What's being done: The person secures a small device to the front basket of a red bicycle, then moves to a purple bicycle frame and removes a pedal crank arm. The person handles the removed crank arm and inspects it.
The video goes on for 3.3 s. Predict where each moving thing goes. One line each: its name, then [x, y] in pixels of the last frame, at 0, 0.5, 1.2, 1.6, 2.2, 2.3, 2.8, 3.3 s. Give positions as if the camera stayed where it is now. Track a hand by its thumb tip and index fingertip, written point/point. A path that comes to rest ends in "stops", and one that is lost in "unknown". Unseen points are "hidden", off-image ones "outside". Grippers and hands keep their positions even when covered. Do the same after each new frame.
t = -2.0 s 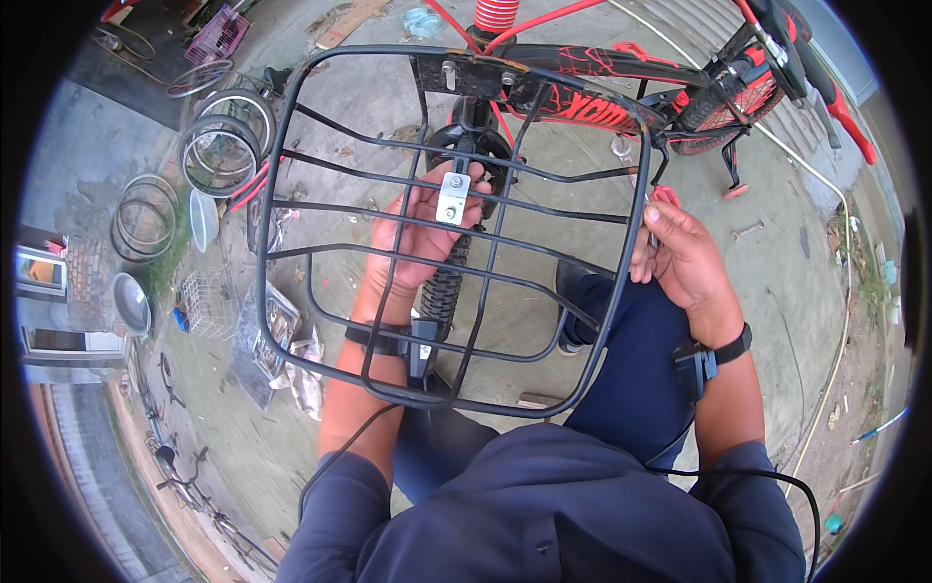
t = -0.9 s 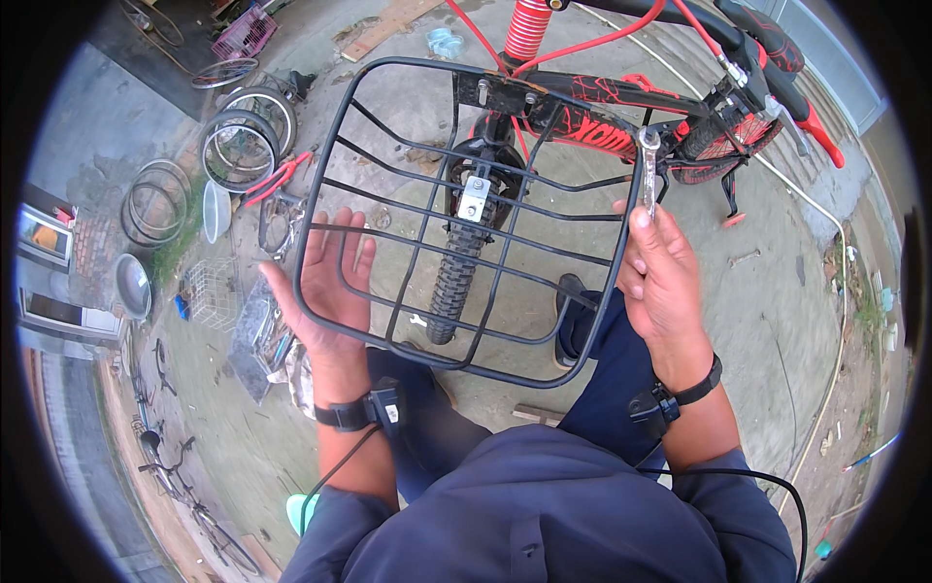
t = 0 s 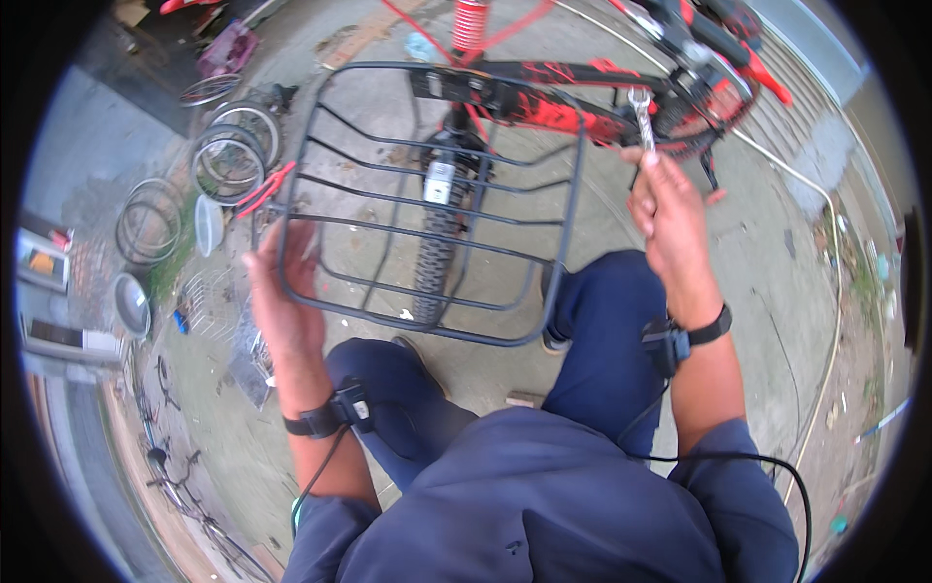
small silver wrench: [644, 125] [676, 310] [639, 339] [636, 337] [650, 327] stops
black folding multi-tool: hidden hidden [592, 338] [592, 338] [591, 341] [589, 339] [622, 332] [678, 262]
black wire bicycle basket: [434, 207] [350, 196] [290, 228] [285, 227] [290, 254] [299, 246] [347, 222] [436, 212]
left hand: [242, 256]/[283, 218] [289, 283]/[314, 274] [359, 300]/[363, 303] [358, 298]/[361, 302] [344, 313]/[349, 310] [353, 321]/[359, 315] [338, 309]/[360, 307] [428, 438]/[474, 399]
right hand: [651, 154]/[621, 158] [679, 318]/[676, 317] [642, 352]/[640, 345] [641, 350]/[637, 344] [589, 340]/[587, 324] [591, 349]/[590, 338] [630, 331]/[633, 321] [704, 272]/[698, 235]

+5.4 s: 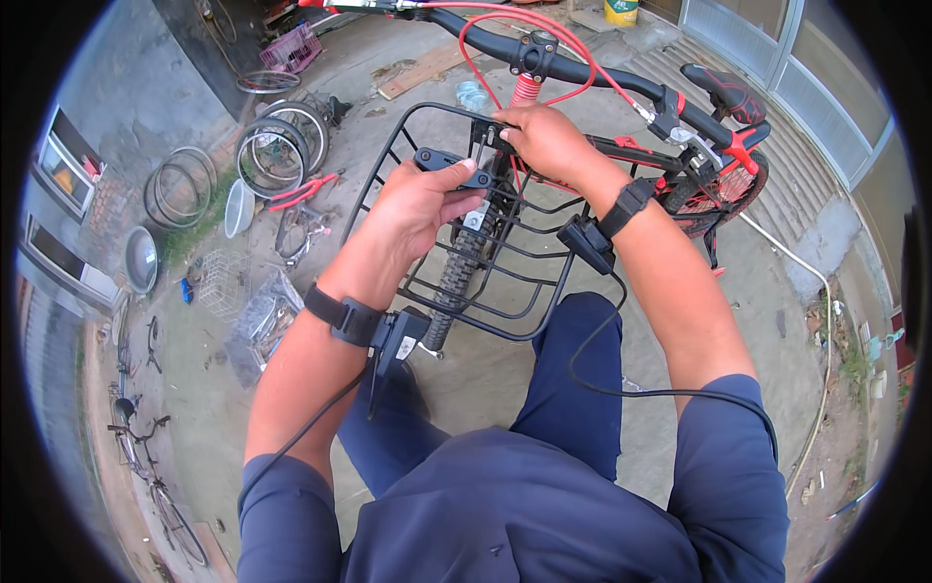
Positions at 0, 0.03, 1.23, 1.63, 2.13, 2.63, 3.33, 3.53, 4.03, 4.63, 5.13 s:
black folding multi-tool: [451, 168] [452, 167] [457, 153] [499, 144] [456, 148] [451, 150] [474, 181] [471, 192] [474, 214] [487, 216] [492, 225]
black wire bicycle basket: [469, 230] [469, 230] [470, 231] [467, 234] [469, 233] [470, 231] [470, 221] [467, 229] [455, 250] [455, 242] [452, 241]
left hand: [470, 159]/[470, 167] [473, 160]/[472, 167] [465, 136]/[471, 153] [499, 177]/[475, 117] [467, 130]/[467, 149] [460, 132]/[464, 146] [446, 152]/[479, 172] [438, 162]/[471, 177] [483, 198]/[462, 203] [463, 200]/[500, 208] [494, 210]/[492, 213]
right hand: [507, 133]/[497, 117] [506, 133]/[496, 117] [503, 133]/[491, 120] [505, 133]/[492, 123] [501, 133]/[490, 121] [503, 132]/[491, 119] [518, 155]/[504, 137] [513, 164]/[504, 147] [500, 178]/[512, 159] [510, 174]/[517, 163] [512, 175]/[517, 161]

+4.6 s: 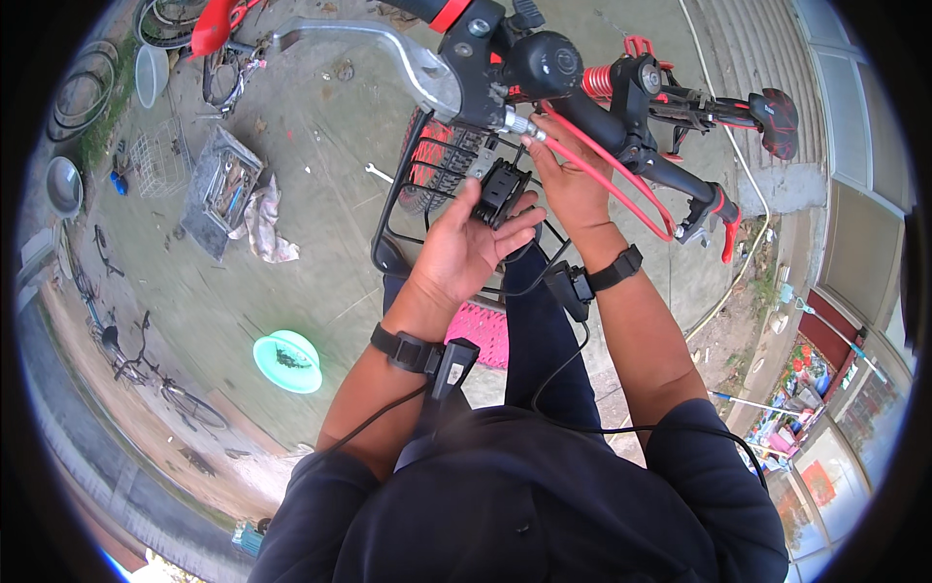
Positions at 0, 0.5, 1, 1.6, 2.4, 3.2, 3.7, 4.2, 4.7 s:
left hand: [481, 184]/[511, 180] [511, 203]/[501, 172] [518, 209]/[487, 164] [515, 205]/[492, 163] [517, 195]/[482, 168] [501, 179]/[499, 170] [512, 198]/[490, 170] [521, 201]/[491, 172] [513, 202]/[489, 169]

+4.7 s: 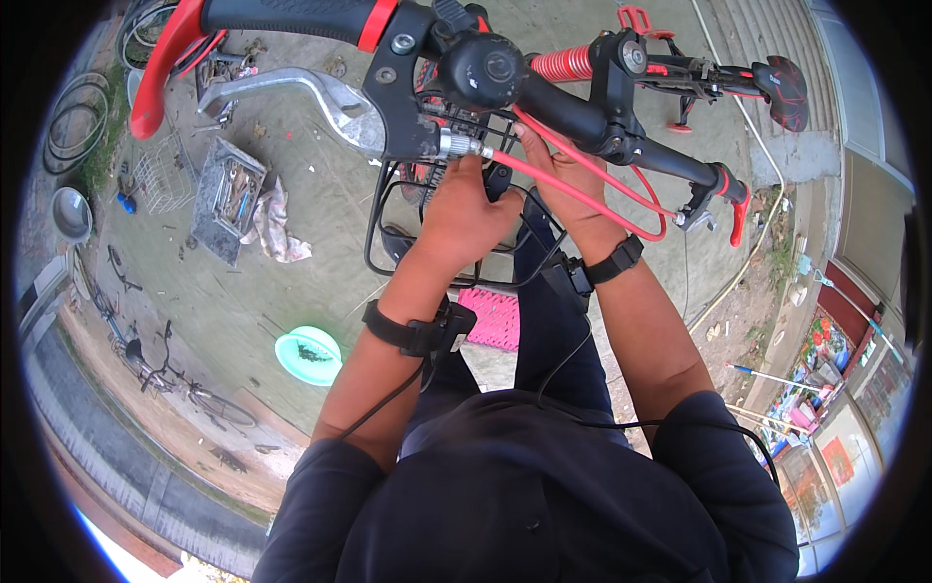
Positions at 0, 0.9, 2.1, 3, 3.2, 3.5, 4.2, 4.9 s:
left hand: [508, 193]/[481, 160] [516, 191]/[493, 169] [513, 183]/[510, 164] [509, 183]/[493, 159] [507, 178]/[488, 158] [507, 182]/[490, 159] [512, 195]/[505, 183] [527, 191]/[528, 182]
right hand: [520, 131]/[527, 107] [519, 132]/[526, 109] [520, 134]/[525, 112] [521, 132]/[526, 110] [522, 133]/[526, 111] [521, 133]/[526, 110] [560, 153]/[572, 133] [551, 140]/[552, 120]

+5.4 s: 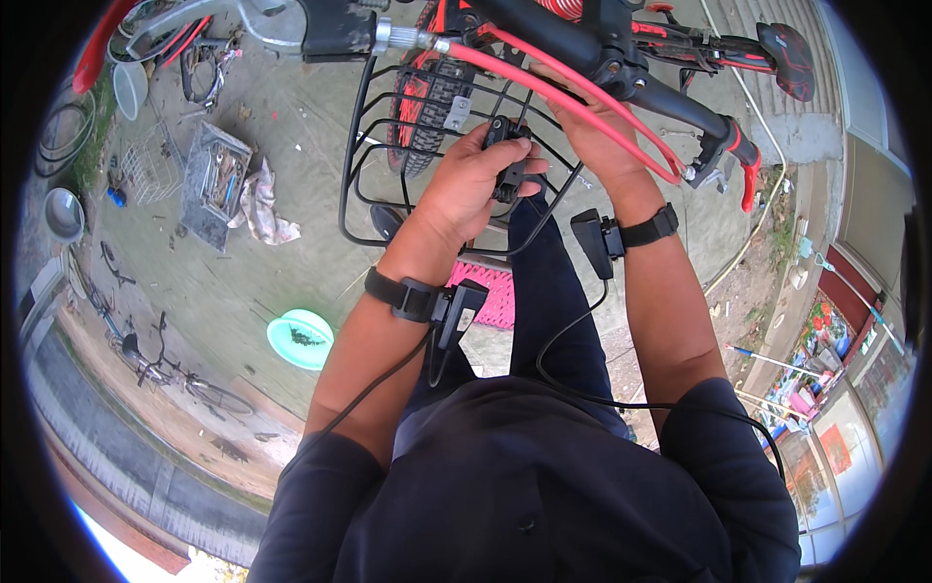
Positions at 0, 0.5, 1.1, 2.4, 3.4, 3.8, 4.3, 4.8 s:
black folding multi-tool: [505, 156] [510, 158] [504, 138] [517, 138] [514, 162] [510, 152] [515, 142] [518, 156]
left hand: [525, 141]/[525, 136] [520, 135]/[532, 127] [532, 155]/[496, 117] [532, 150]/[500, 112] [515, 138]/[500, 125] [531, 157]/[498, 131] [541, 169]/[486, 128] [523, 126]/[526, 142]
right hand: [546, 96]/[542, 77] [547, 94]/[542, 73] [543, 94]/[541, 80] [514, 172]/[501, 158] [528, 162]/[503, 169] [531, 167]/[499, 158] [527, 178]/[501, 171] [537, 176]/[496, 178]

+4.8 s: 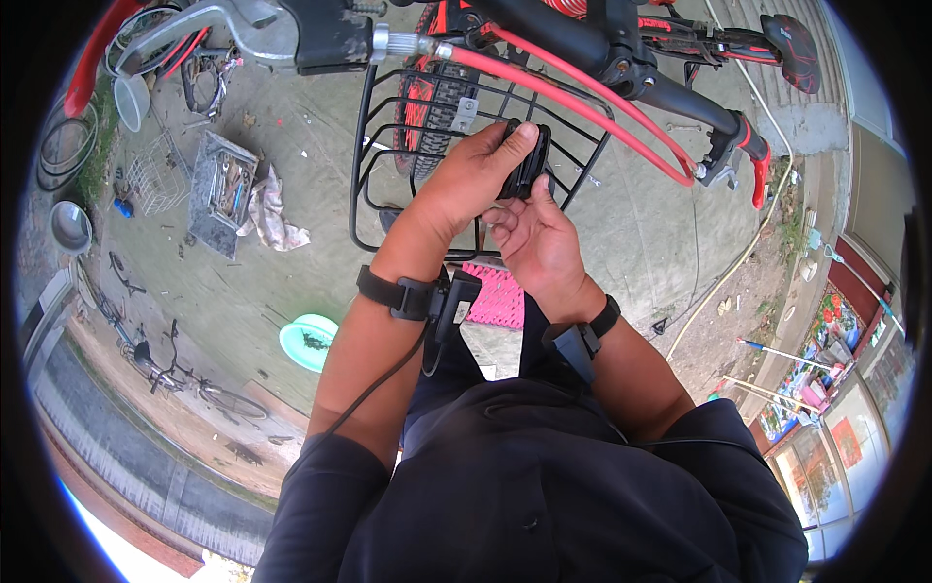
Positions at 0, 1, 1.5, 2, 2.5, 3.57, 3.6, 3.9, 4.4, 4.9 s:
black folding multi-tool: [526, 159] [521, 161] [522, 151] [524, 142] [525, 142] [492, 205] [479, 212] [339, 208] [342, 179] [348, 181]
left hand: [529, 129]/[533, 144] [531, 131]/[543, 152] [549, 146]/[544, 155] [553, 150]/[541, 158] [551, 148]/[537, 154] [505, 215]/[489, 194] [492, 222]/[472, 197] [359, 210]/[334, 193] [363, 188]/[341, 176] [368, 188]/[343, 179]
right hand: [545, 178]/[504, 181] [543, 96]/[547, 75] [547, 94]/[547, 82] [546, 92]/[546, 76] [546, 93]/[546, 77] [566, 100]/[574, 74] [572, 105]/[585, 76] [576, 175]/[568, 171] stops

